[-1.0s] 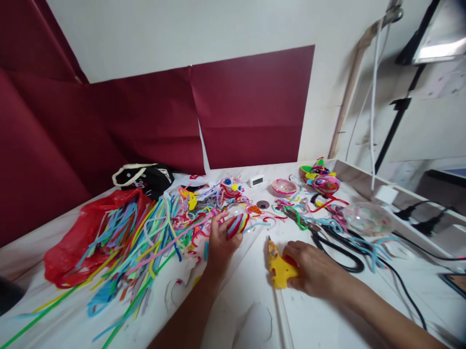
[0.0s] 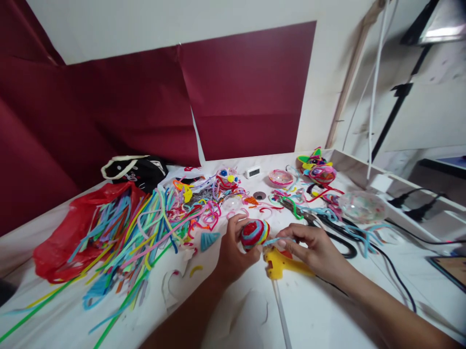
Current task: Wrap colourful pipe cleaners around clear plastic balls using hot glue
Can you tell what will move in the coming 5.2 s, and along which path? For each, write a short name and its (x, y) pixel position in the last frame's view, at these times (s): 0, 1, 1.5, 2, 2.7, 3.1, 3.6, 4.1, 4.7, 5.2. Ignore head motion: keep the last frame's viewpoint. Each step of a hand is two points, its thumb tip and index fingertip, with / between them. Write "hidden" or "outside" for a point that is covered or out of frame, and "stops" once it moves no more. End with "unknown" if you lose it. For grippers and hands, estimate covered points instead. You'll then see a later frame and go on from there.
clear plastic ball wrapped in striped pipe cleaners: (254, 234) (255, 235) (257, 236) (260, 239) (262, 243) (264, 244) (266, 246) (271, 255) (272, 261) (269, 251)
left hand: (259, 248)/(246, 219) (260, 249)/(247, 220) (260, 252)/(249, 220) (264, 255)/(252, 222) (266, 261)/(255, 225) (267, 262)/(256, 225) (268, 267)/(260, 228) (271, 282)/(268, 235) (270, 286)/(273, 244) (267, 268)/(266, 233)
right hand: (278, 240)/(276, 244) (281, 237)/(278, 242) (282, 237)/(279, 241) (281, 237)/(279, 241) (278, 245)/(281, 243) (280, 248)/(284, 244) (282, 251)/(287, 247) (288, 263)/(293, 252) (292, 268)/(278, 243) (289, 259)/(273, 230)

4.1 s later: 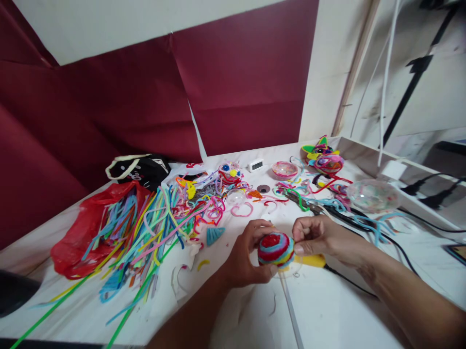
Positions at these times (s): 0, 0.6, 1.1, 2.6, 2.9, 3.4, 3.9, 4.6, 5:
clear plastic ball wrapped in striped pipe cleaners: (276, 249) (277, 254) (273, 245) (268, 232) (268, 232) (265, 234) stops
left hand: (277, 275)/(272, 229) (275, 280)/(278, 238) (272, 263)/(270, 227) (272, 247)/(260, 218) (273, 248)/(260, 218) (272, 245)/(260, 218) (271, 246)/(261, 219) (276, 251)/(264, 222) (277, 252)/(265, 222)
right hand: (294, 256)/(299, 245) (299, 262)/(283, 237) (294, 253)/(277, 224) (279, 241)/(283, 225) (278, 247)/(284, 226) (279, 248)/(281, 228) (278, 247)/(281, 230) (277, 251)/(282, 232) (277, 250)/(281, 231)

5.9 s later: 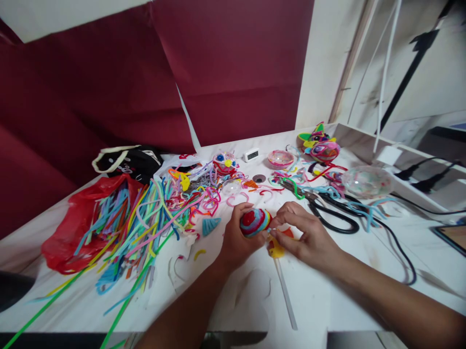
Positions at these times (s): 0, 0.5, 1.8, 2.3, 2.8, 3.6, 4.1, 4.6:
right hand: (275, 231)/(272, 231) (275, 233)/(276, 236) (273, 232)/(275, 237) (272, 233)/(274, 238) (274, 236)/(275, 238) (279, 237)/(274, 239) (280, 238)/(274, 240) (276, 235)/(272, 237)

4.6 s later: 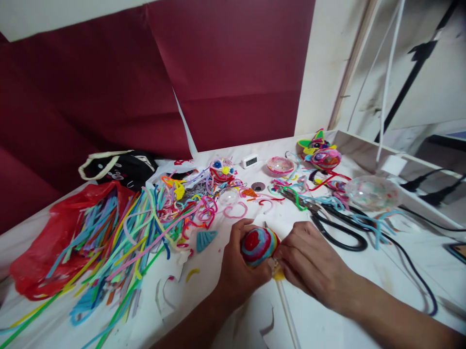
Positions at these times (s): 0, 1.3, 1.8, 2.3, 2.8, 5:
clear plastic ball wrapped in striped pipe cleaners: (259, 245) (255, 243) (254, 243) (255, 243) (253, 239) (246, 232)
left hand: (269, 262)/(253, 225) (266, 255)/(244, 219) (266, 255)/(244, 220) (266, 256)/(246, 219) (263, 251)/(243, 215) (256, 243)/(237, 215)
right hand: (281, 259)/(277, 262) (277, 255)/(278, 262) (275, 257)/(281, 263) (280, 256)/(279, 263) (287, 251)/(290, 257) (379, 245)/(376, 233)

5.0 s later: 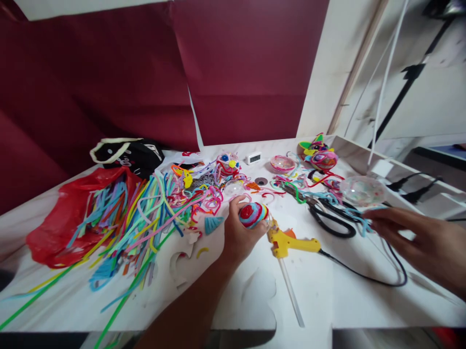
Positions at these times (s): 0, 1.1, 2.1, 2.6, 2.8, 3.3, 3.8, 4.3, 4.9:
clear plastic ball wrapped in striped pipe cleaners: (253, 214) (256, 217) (260, 220) (261, 221) (262, 220) (262, 221) (257, 217) (251, 209) (239, 201)
yellow hot glue gun: (282, 241) (282, 241) (282, 241) (282, 241) (282, 241) (282, 241) (282, 241) (281, 240) (298, 211)
left hand: (263, 223)/(246, 200) (265, 227)/(249, 199) (267, 232)/(254, 202) (269, 234)/(255, 202) (269, 232)/(255, 201) (269, 233)/(256, 201) (267, 225)/(251, 201) (260, 213)/(246, 199) (249, 207)/(232, 192)
right hand: (364, 225)/(362, 217) (276, 229)/(273, 231) (274, 233)/(283, 225) (276, 231)/(283, 225) (276, 232)/(283, 224) (277, 231)/(285, 225) (287, 229)/(289, 231) (298, 247)/(285, 238) (300, 221)/(299, 218)

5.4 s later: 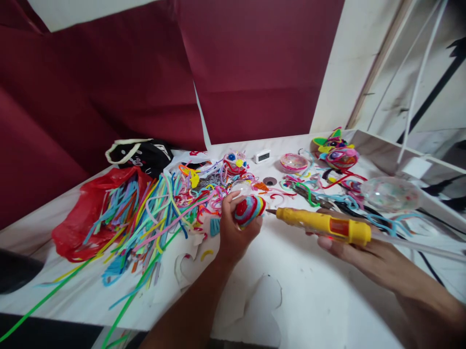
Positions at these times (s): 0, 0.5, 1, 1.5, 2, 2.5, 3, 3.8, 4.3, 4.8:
clear plastic ball wrapped in striped pipe cleaners: (248, 208) (249, 208) (251, 210) (255, 214) (257, 215) (257, 215) (258, 215) (256, 214) (250, 210) (249, 210)
yellow hot glue gun: (324, 224) (324, 225) (324, 221) (326, 221) (324, 221) (324, 220) (325, 220) (322, 230) (313, 236) (295, 245)
left hand: (261, 218)/(240, 194) (260, 218)/(242, 195) (262, 220)/(244, 196) (263, 221)/(248, 199) (264, 222)/(250, 199) (265, 221)/(250, 200) (264, 221)/(251, 200) (263, 219)/(251, 200) (257, 214)/(245, 198) (258, 218)/(240, 197)
right hand: (319, 239)/(308, 240) (321, 244)/(309, 236) (322, 241)/(308, 237) (325, 240)/(312, 238) (326, 240)/(316, 241) (324, 240)/(326, 245) (324, 240)/(325, 247) (323, 255)/(310, 243) (317, 240)/(309, 236) (310, 255)/(299, 239)

